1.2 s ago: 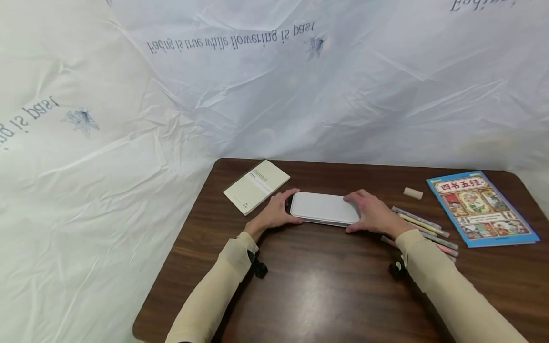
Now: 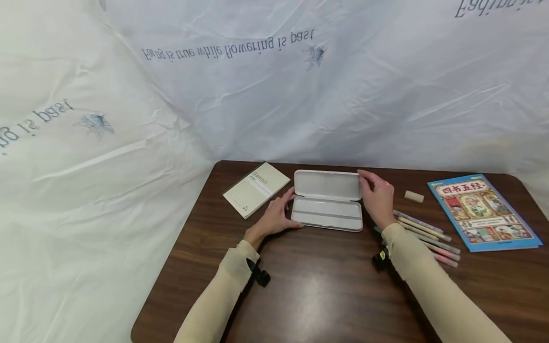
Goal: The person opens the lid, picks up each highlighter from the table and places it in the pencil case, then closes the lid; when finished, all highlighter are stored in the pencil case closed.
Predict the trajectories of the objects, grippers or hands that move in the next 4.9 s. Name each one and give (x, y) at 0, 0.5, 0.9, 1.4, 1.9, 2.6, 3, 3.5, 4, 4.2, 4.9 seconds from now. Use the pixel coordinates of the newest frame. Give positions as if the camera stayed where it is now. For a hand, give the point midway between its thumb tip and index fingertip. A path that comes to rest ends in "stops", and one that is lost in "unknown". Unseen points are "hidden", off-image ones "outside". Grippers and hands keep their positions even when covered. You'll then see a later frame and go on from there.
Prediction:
peach highlighter: hidden hidden hidden hidden hidden (407, 256) (407, 257) (389, 239) (338, 219) (323, 218) (316, 222)
right hand: (363, 175) (353, 198) (355, 210) unknown

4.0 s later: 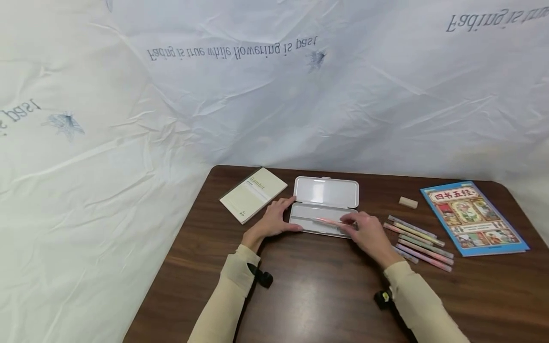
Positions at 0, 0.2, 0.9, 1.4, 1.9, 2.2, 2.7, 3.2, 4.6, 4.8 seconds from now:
peach highlighter: (335, 224) (321, 223) (314, 227) stops
blue highlighter: (399, 252) (399, 252) (399, 252) (399, 252) (399, 252) (399, 252) (395, 249) (395, 249) (315, 222) (314, 221)
right hand: (345, 226) (330, 225) (323, 227) (323, 226) (360, 233) (388, 247) (404, 256) (405, 255) (323, 224) (320, 224)

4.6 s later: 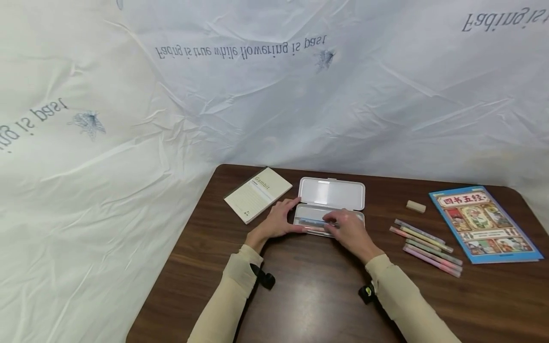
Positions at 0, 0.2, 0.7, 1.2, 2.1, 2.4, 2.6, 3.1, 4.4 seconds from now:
purple highlighter: (432, 263) (432, 263) (432, 263) (432, 263) (432, 263) (432, 263) (430, 260) (429, 264) (379, 236)
right hand: (327, 226) (324, 226) (323, 226) (325, 226) (402, 243) (437, 262) (448, 268) (445, 270) (388, 240)

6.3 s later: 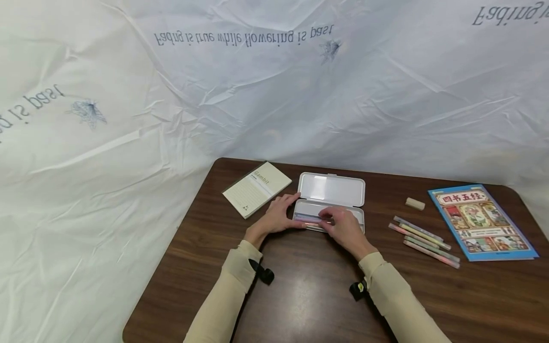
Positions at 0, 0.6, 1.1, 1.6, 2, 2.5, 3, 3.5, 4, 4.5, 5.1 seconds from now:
pale pink highlighter: (431, 254) (431, 254) (431, 254) (431, 253) (430, 254) (429, 253) (424, 250) (397, 234) (374, 223) (344, 216) (322, 213)
right hand: (322, 222) (341, 223) (428, 251) (450, 262) (449, 262) (449, 261) (442, 258) (412, 241) (385, 227) (355, 217) (332, 215)

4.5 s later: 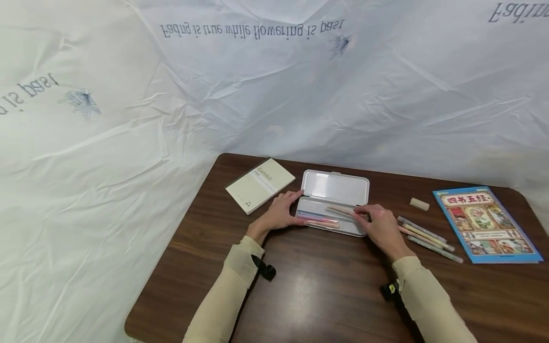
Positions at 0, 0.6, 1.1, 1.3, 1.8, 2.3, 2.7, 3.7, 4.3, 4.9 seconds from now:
pale pink highlighter: (347, 214) (325, 211) (321, 209) stops
grey-green highlighter: (435, 249) (435, 249) (435, 249) (435, 249) (435, 249) (435, 249) (435, 249) (437, 250) (435, 249) (394, 227)
right hand: (359, 216) (335, 213) (332, 212) (333, 213) (338, 210) (395, 225) (446, 251) (461, 263) (457, 261) (412, 235)

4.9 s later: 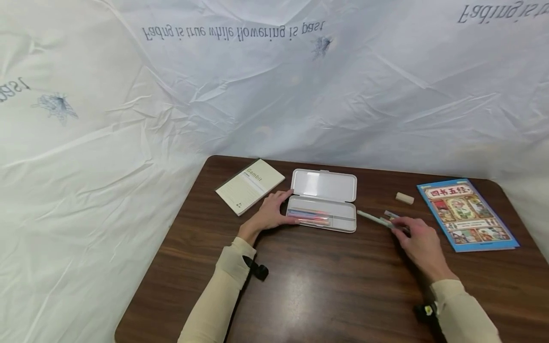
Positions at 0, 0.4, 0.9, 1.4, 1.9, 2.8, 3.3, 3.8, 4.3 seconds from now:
grey-green highlighter: (380, 221) (342, 210) (315, 204) (311, 203) (311, 204) stops
right hand: (397, 229) (357, 215) (327, 210) (324, 209) (324, 210) (374, 218) (417, 234) (422, 239) (422, 239)

